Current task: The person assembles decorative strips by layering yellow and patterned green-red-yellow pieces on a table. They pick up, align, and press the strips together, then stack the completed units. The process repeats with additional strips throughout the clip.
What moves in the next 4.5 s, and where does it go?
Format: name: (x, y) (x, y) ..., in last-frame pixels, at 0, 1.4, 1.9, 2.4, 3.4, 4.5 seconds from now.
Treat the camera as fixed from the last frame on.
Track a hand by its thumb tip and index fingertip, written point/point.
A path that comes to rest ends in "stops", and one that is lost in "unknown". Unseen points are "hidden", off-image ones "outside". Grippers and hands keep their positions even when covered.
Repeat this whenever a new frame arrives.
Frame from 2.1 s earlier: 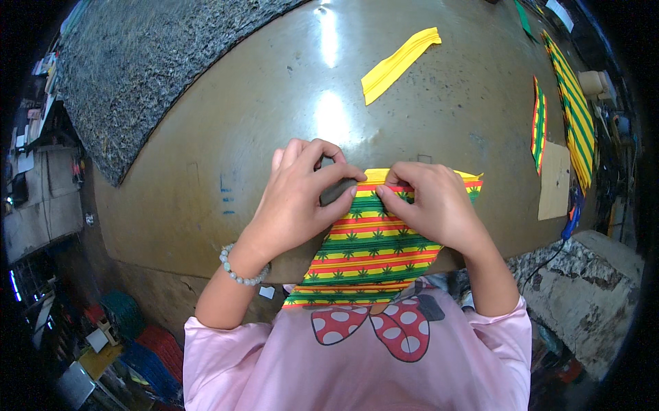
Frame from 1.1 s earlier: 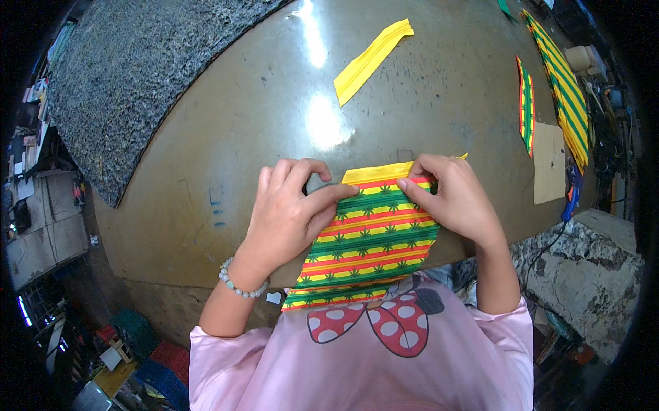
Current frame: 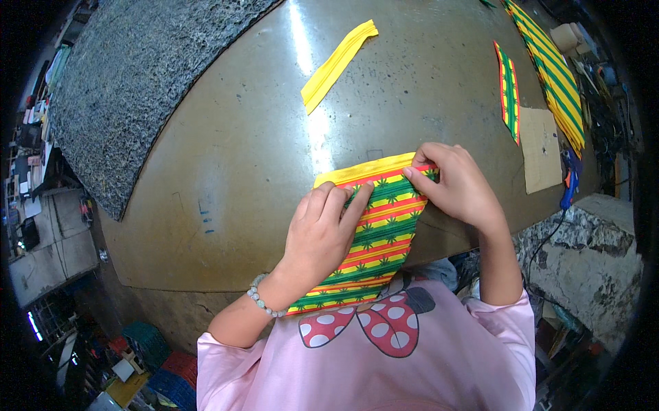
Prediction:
large green-red-yellow patterned sheet: (366, 236) (362, 235) (324, 207) (352, 183) (393, 109) (393, 109)
yellow strip: (373, 167) (379, 165) (254, 160) (299, 262) (378, 193) (378, 193)
narrow green-red-yellow patterned strip: (509, 91) (509, 91) (509, 91) (505, 90) (378, 249) (356, 224)
left hand: (347, 221)/(367, 184) (383, 211)/(398, 171) (321, 241)/(320, 201) (388, 249)/(379, 208) (319, 224)/(323, 209) (311, 221)/(307, 207)
right hand: (409, 173)/(423, 167) (447, 179)/(448, 156) (274, 135)/(266, 129) (491, 66)/(502, 73) (375, 236)/(379, 228) (336, 211)/(357, 203)

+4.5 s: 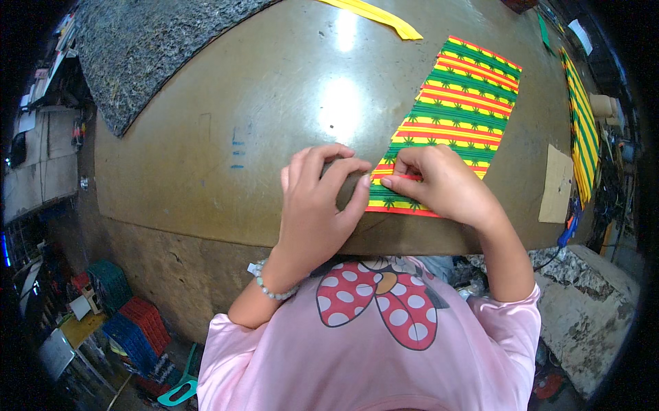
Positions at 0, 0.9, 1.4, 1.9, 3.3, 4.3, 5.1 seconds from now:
left hand: (359, 186)/(361, 169) (363, 185)/(375, 169) (363, 189)/(375, 166) (362, 190)/(376, 171) (362, 186)/(369, 174) (364, 193)/(381, 185) (387, 214)/(405, 184)
right hand: (385, 182)/(405, 181) (397, 200)/(411, 195) (391, 183)/(406, 179) (389, 184)/(406, 180) (390, 181)/(408, 180) (422, 181)/(439, 179) (418, 177)/(435, 178)

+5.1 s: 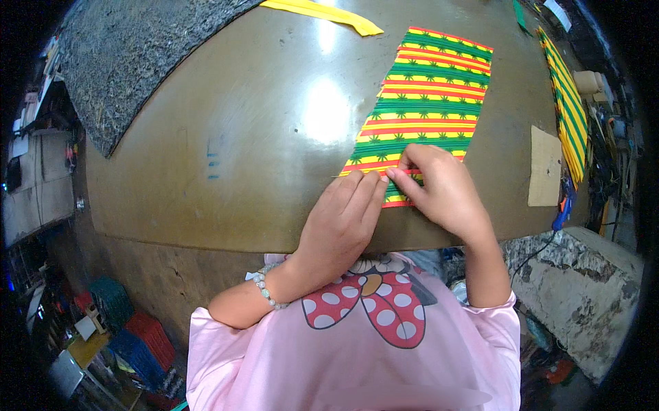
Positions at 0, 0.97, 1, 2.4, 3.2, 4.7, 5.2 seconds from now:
large green-red-yellow patterned sheet: (426, 98) (426, 98) (426, 98) (426, 98) (407, 125) (407, 171) (410, 179)
yellow strip: (323, 12) (323, 12) (323, 12) (323, 12) (327, 11) (356, 50) (373, 89)
narrow green-red-yellow patterned strip: (387, 191) (390, 187) (391, 187) (382, 181) (369, 200) (390, 269) (389, 275)
left hand: (364, 212)/(378, 180) (379, 207)/(397, 173) (383, 207)/(401, 173) (394, 198)/(414, 171) (336, 30)/(342, 22) (333, 63)/(331, 59) (360, 94)/(354, 78)
right hand: (392, 172)/(410, 171) (415, 171)/(434, 172) (414, 171)/(433, 171) (443, 194)/(446, 168) (434, 79)/(437, 60) (389, 73)/(382, 47) (392, 83)/(389, 78)

